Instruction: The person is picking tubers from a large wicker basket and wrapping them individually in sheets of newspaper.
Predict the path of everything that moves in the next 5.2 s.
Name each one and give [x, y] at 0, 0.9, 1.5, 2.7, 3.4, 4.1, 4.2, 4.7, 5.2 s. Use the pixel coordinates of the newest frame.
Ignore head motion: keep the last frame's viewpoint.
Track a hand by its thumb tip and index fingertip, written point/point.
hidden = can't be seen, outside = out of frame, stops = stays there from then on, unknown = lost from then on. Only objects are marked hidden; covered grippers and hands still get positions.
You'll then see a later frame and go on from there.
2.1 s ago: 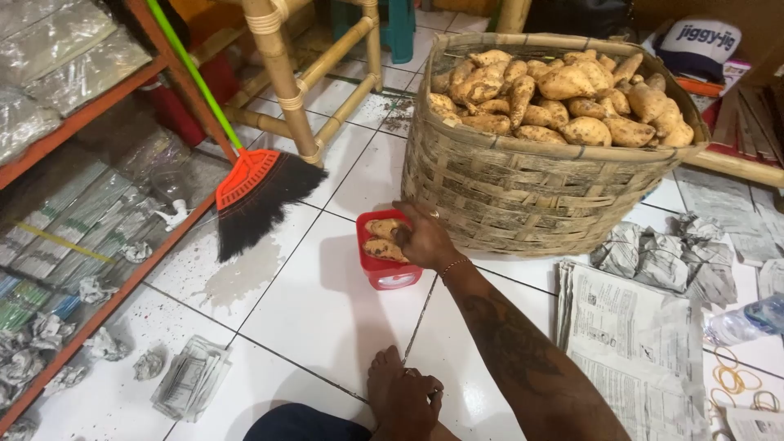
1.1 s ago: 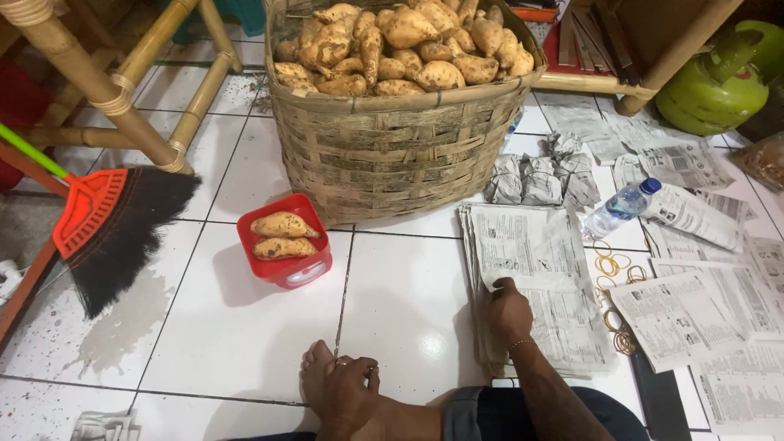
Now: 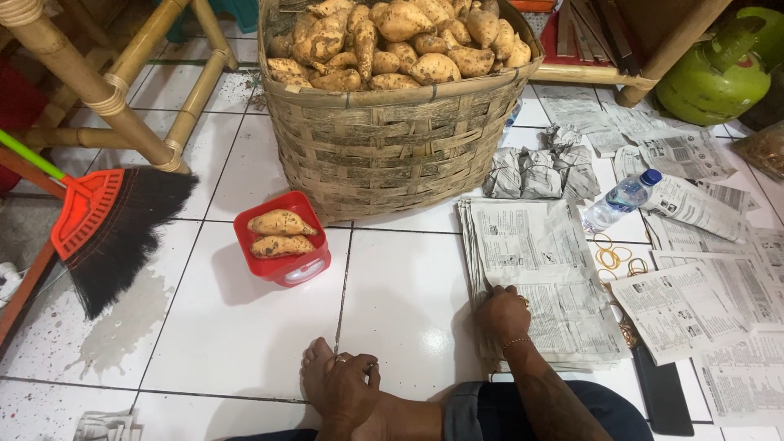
newspaper wrapping sheet: [539, 279] [541, 281] [541, 285] [423, 299] [418, 323] [418, 323] [418, 323] [418, 323] [410, 313]
left hand: [370, 369]/[369, 373] [370, 370]/[370, 374] [417, 355]/[412, 347] [378, 338]/[343, 321] [418, 429]/[401, 437] outside outside outside [348, 357]/[346, 359]
right hand: [486, 296]/[494, 295] [486, 303]/[492, 312] [490, 295]/[488, 299] [485, 309]/[494, 303] [443, 437]/[454, 427] outside outside outside [462, 349]/[475, 346]

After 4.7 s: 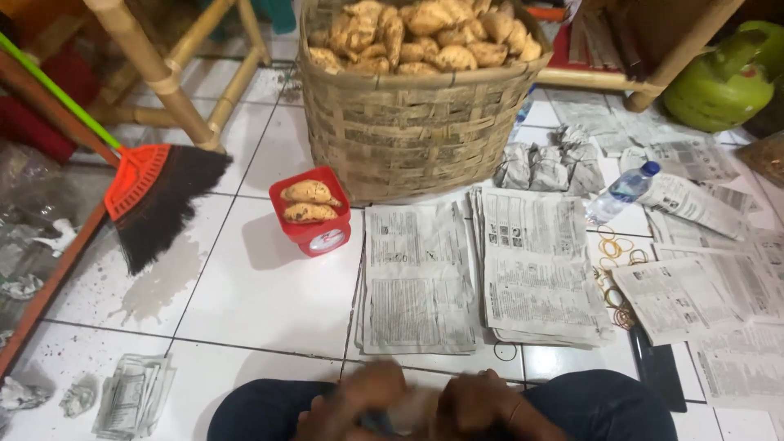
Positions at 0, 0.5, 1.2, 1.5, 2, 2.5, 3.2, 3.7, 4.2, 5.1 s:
left hand: [410, 389]/[390, 388] [365, 310]/[364, 314] [380, 317]/[376, 325] [379, 318]/[368, 327] [363, 337]/[355, 338] [363, 331]/[369, 302] [361, 333]/[366, 302] [383, 299]/[387, 278] [379, 309]/[381, 287] [375, 307]/[378, 286]
right hand: [466, 426]/[449, 425] [472, 310]/[484, 312] [481, 309]/[493, 297] [485, 306]/[496, 293] [480, 330]/[486, 348] [477, 309]/[480, 324] [479, 314]/[481, 324] [475, 316]/[479, 333] [472, 304]/[491, 321] [380, 289]/[384, 265]

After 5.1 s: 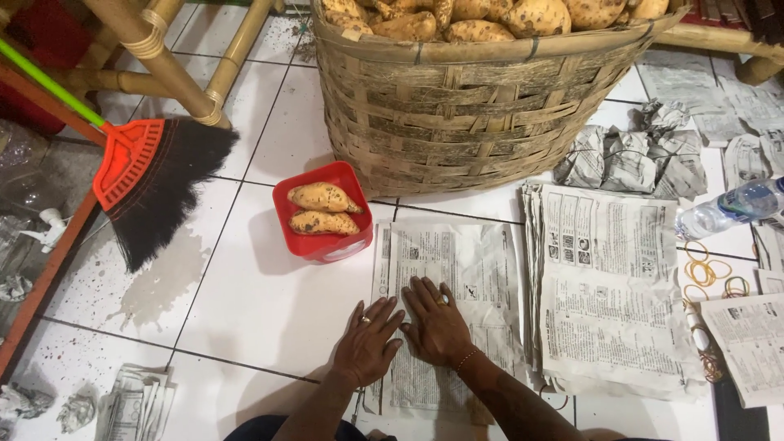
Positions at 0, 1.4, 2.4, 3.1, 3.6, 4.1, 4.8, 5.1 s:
plump tan sweet potato: [322, 197] [322, 197] [322, 197] [322, 197] [322, 197] [324, 193] [386, 209] [452, 298]
left hand: [397, 340]/[400, 312] [402, 340]/[403, 311] [402, 343]/[403, 315] [400, 391]/[400, 310] stops
right hand: [404, 323]/[408, 290] [402, 333]/[404, 290] [428, 359]/[442, 318] [489, 332]/[515, 309] [504, 311]/[528, 300] [338, 226]/[336, 204] [358, 237]/[374, 199] [440, 317]/[455, 294]

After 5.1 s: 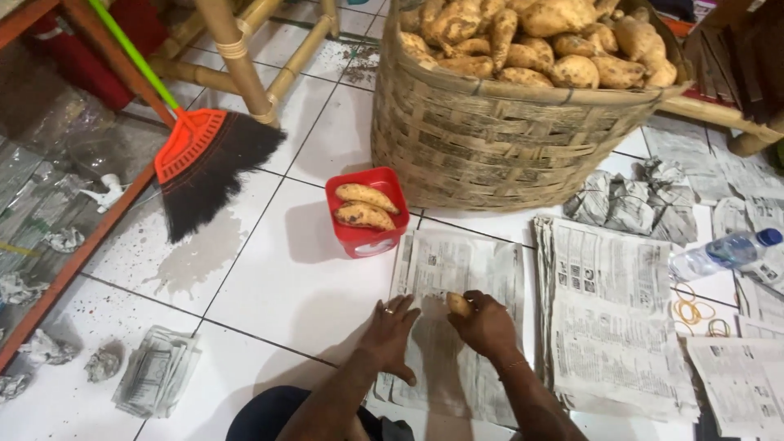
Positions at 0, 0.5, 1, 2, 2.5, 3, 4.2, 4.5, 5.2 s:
plump tan sweet potato: [461, 305] [442, 317] [446, 319] [438, 319] [435, 316] [436, 317] [437, 334] stops
dirt-spotted sweet potato: [365, 217] [365, 217] [365, 217] [365, 217] [365, 217] [365, 217] [353, 211] [357, 191] [459, 315]
left hand: [409, 382]/[415, 309] [398, 376]/[416, 307] [384, 361]/[419, 299] [386, 353]/[415, 292] [382, 348]/[414, 291] [412, 363]/[417, 302] [409, 371]/[415, 309] [412, 368]/[417, 307] [414, 371]/[423, 308]
right hand: [453, 316]/[467, 298] [442, 326]/[455, 315] [441, 326]/[458, 324] [431, 322]/[450, 327] [426, 321]/[446, 326] [427, 321]/[449, 323] [355, 216]/[356, 200] [367, 207]/[365, 178] [455, 325]/[471, 317]

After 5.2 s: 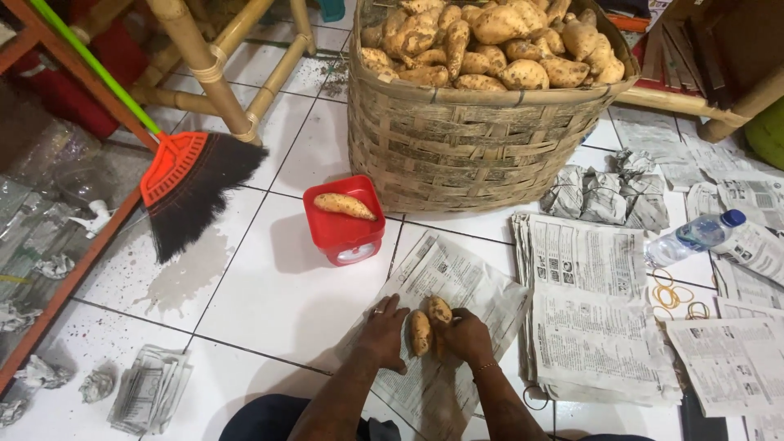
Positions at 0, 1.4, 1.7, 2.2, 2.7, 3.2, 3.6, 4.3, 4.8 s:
dirt-spotted sweet potato: [441, 314] hidden [444, 333] [443, 324] [443, 315] [442, 306] stops
slender pale sweet potato: [344, 206] [338, 206] [344, 193] [432, 308] [431, 313] [429, 316] [428, 313] stops
left hand: [399, 370]/[405, 309] [401, 368]/[404, 323] [406, 368]/[407, 314] [405, 361]/[406, 319] [414, 353]/[413, 316] [424, 318]/[420, 324] [425, 320]/[416, 319] [425, 317]/[410, 320] [433, 313]/[412, 324]
right hand: [436, 323]/[453, 315] [340, 203]/[342, 195] [352, 206]/[354, 182] [427, 319]/[446, 311] [431, 325]/[449, 315] [431, 314]/[452, 306] [432, 312]/[447, 307] [429, 318]/[448, 318] [441, 311]/[448, 320]

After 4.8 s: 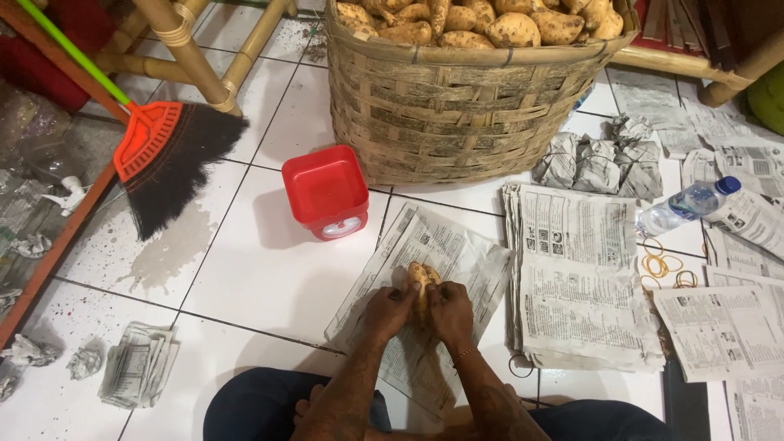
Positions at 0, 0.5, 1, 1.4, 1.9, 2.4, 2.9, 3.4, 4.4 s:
newspaper wrapping sheet: [421, 301] [421, 301] [421, 301] [421, 301] [421, 301] [421, 301] [424, 300] [443, 295] [442, 294]
left hand: [421, 286]/[401, 297] [425, 285]/[404, 295] [423, 286]/[404, 294] [417, 284]/[398, 292] [417, 289]/[406, 300] [415, 291]/[402, 298] [371, 321]/[341, 308] [399, 298]/[394, 291] [408, 279]/[387, 292]

